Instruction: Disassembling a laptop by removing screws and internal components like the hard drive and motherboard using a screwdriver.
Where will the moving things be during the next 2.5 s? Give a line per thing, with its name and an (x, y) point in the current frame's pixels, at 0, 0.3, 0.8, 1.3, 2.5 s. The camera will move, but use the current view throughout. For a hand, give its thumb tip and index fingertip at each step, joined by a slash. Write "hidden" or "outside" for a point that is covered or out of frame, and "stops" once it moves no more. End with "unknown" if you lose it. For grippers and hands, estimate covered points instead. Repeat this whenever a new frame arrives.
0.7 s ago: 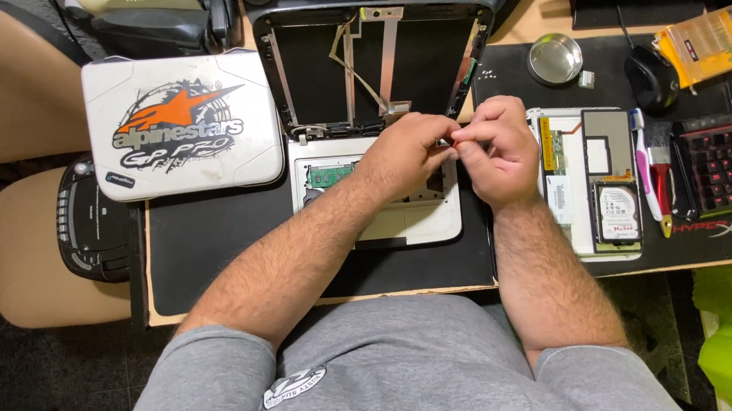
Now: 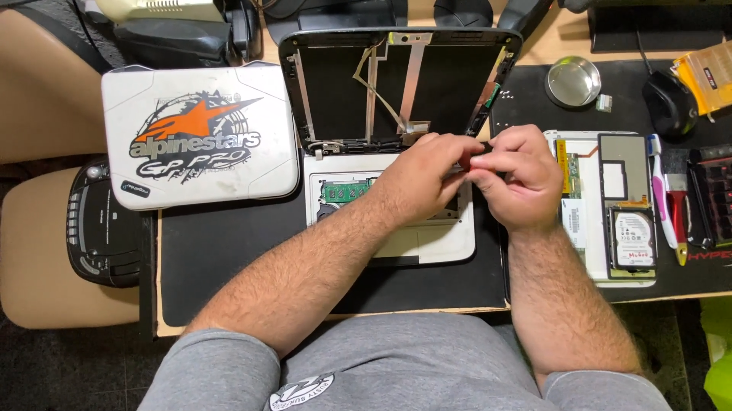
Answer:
small orange-handled screwdriver: (467, 167) (475, 165) (476, 170) (478, 162) (529, 156)
left hand: (467, 176)/(482, 145) (465, 170)/(480, 134) (466, 176)/(483, 137) (447, 158)/(459, 134) (440, 194)/(437, 194)
right hand: (465, 171)/(477, 161) (481, 160)/(475, 155) (484, 165)/(472, 158) (478, 156)/(481, 146) (530, 157)/(543, 151)

